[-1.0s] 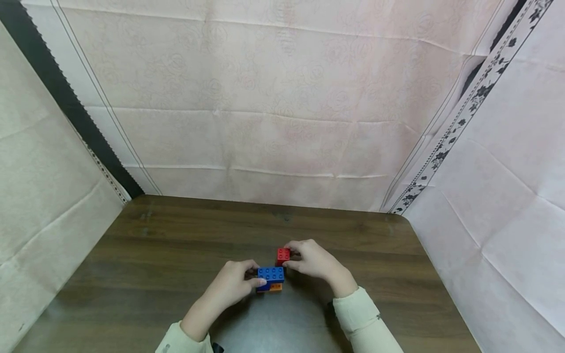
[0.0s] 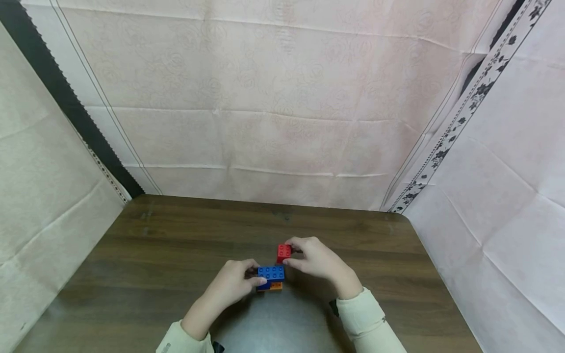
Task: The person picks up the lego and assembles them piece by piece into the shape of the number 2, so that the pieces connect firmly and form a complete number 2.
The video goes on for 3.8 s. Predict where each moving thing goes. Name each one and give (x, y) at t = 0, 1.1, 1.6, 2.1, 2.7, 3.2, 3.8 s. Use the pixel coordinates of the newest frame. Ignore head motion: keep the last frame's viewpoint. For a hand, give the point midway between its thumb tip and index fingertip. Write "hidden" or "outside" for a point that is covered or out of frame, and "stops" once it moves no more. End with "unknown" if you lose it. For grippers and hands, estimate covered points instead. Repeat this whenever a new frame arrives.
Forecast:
red lego brick: (284, 253) (281, 265) stops
right hand: (281, 256) (277, 268) (276, 270) stops

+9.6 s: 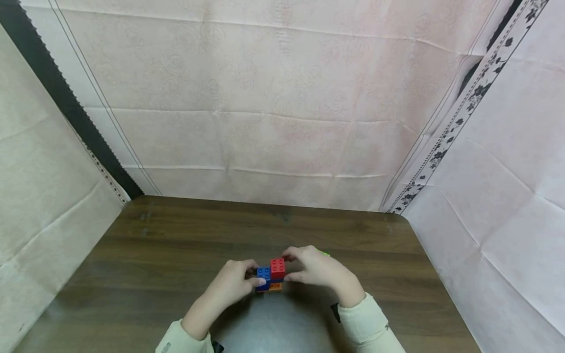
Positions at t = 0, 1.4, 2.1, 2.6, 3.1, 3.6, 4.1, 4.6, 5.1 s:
lime green lego plate: (325, 254) (317, 255) (317, 255) (315, 255) (313, 253) (310, 251) (304, 248) (297, 246) (290, 248)
right hand: (281, 268) (315, 259) (317, 260) (315, 260) (314, 258) (310, 254) (304, 252) (296, 250) (289, 251)

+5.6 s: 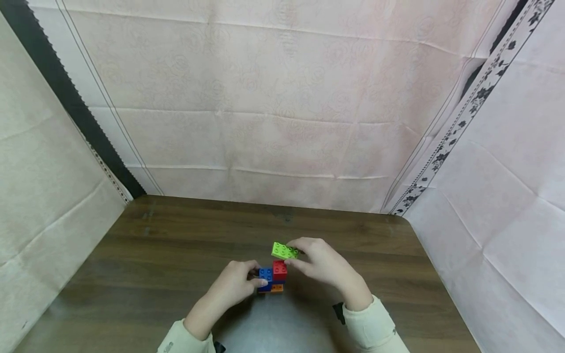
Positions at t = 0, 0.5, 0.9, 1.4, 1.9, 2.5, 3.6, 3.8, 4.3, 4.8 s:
lime green lego plate: (284, 252) (277, 261) (275, 263) stops
right hand: (284, 256) (276, 265) (275, 266) (273, 267) (272, 268) (272, 268) (272, 268) (272, 268) (272, 268) (281, 271)

